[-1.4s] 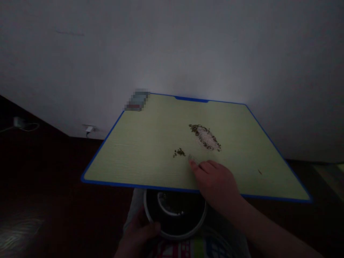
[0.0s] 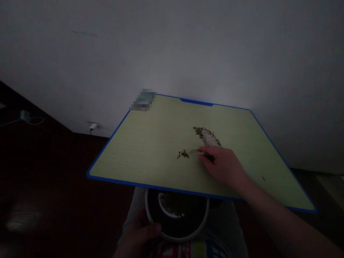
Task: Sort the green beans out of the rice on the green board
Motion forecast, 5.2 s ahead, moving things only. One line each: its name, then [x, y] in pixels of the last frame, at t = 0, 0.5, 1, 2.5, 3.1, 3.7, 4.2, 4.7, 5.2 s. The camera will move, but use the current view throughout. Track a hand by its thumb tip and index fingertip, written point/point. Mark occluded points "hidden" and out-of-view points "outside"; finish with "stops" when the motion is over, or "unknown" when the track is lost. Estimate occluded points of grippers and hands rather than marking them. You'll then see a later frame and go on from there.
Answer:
clear plastic scraper: [196, 154] [193, 148] [196, 154] [188, 124] [179, 132] [184, 131] [182, 132] [185, 139] [194, 150]
right hand: [202, 155]/[197, 151] [198, 148]/[195, 143] [203, 156]/[197, 151] [190, 127]/[186, 121] [181, 135]/[176, 129] [186, 134]/[181, 128] [184, 136]/[179, 130] [189, 140]/[183, 137] [201, 151]/[193, 147]

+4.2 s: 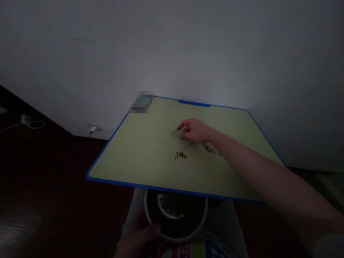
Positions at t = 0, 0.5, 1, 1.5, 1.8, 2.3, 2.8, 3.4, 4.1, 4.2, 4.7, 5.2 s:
clear plastic scraper: [180, 133] [183, 140] [192, 150] [192, 155] [194, 153] [191, 151] [193, 152] [194, 150] [191, 151] [191, 152] [193, 157] [193, 156]
right hand: [183, 137]/[177, 132] [187, 141]/[181, 138] [199, 151]/[191, 147] [200, 155]/[192, 151] [202, 152]/[195, 148] [199, 151]/[190, 147] [202, 152]/[193, 148] [202, 150]/[193, 147] [199, 151]/[190, 148] [200, 152]/[190, 148] [203, 156]/[193, 152] [202, 157]/[193, 152]

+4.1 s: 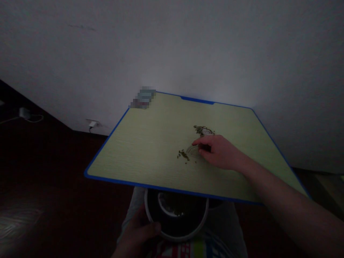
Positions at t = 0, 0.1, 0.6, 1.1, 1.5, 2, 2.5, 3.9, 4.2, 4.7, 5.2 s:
clear plastic scraper: [193, 150] [194, 151] [196, 156] [195, 155] [201, 150] [195, 154] [194, 152] [191, 150] [191, 152] [189, 152] [194, 150]
right hand: [202, 150]/[192, 146] [203, 151]/[193, 147] [205, 156]/[195, 151] [205, 157]/[195, 151] [209, 151]/[201, 145] [204, 154]/[194, 149] [203, 153]/[194, 147] [200, 150]/[192, 145] [201, 151]/[192, 146] [197, 151]/[189, 145] [202, 151]/[194, 144]

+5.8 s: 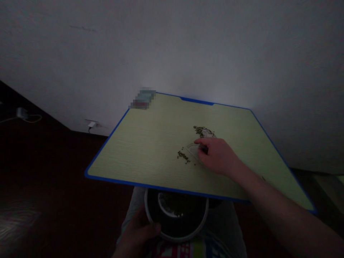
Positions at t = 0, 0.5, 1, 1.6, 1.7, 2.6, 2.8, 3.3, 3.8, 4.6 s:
clear plastic scraper: [193, 149] [196, 147] [188, 155] [188, 152] [189, 155] [187, 152] [184, 153] [181, 151] [188, 155] [186, 156]
left hand: [162, 227]/[162, 199] [162, 228]/[162, 197] [162, 228]/[162, 197] [162, 227]/[160, 192] [162, 228]/[161, 193] [162, 228]/[162, 196] [162, 228]/[160, 192] [161, 228]/[158, 192] [162, 228]/[159, 192] [162, 229]/[162, 198]
right hand: [200, 149]/[193, 143] [204, 147]/[196, 141] [198, 153]/[188, 150] [198, 150]/[188, 147] [199, 154]/[189, 151] [196, 149]/[186, 146] [192, 150]/[182, 147] [190, 149]/[179, 146] [198, 153]/[187, 149] [195, 154]/[185, 150]

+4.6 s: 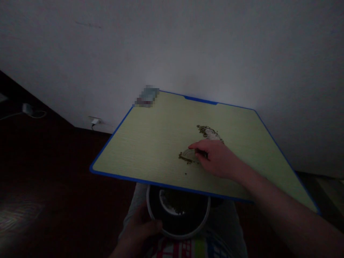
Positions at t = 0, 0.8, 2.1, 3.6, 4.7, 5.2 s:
clear plastic scraper: [189, 154] [191, 153] [185, 151] [179, 160] [183, 170] [198, 164]
small pile of green beans: [185, 159] [185, 159] [185, 160] [184, 166] [184, 181] [183, 184]
right hand: [198, 153]/[188, 149] [200, 152]/[191, 147] [193, 149]/[185, 144] [185, 155]/[173, 154] [190, 168]/[180, 164] [207, 167]/[197, 159]

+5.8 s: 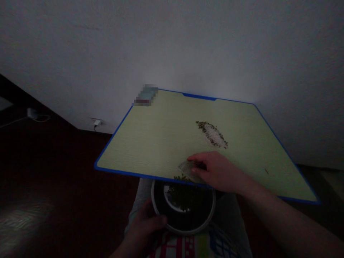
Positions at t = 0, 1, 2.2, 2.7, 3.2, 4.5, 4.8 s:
clear plastic scraper: [188, 169] [181, 172] [231, 183] [231, 183] [232, 182] [202, 122] [189, 122]
dark bowl of green beans: [183, 205] [184, 205] hidden [168, 187] stops
dark bowl of rice: hidden hidden [214, 195] [214, 195] [215, 195] [231, 206] [230, 205]
right hand: [195, 169]/[186, 164] [187, 170]/[175, 166] [233, 182]/[223, 170] [234, 182]/[223, 169] [235, 183]/[224, 170] [206, 124]/[202, 118] [195, 122]/[188, 119]

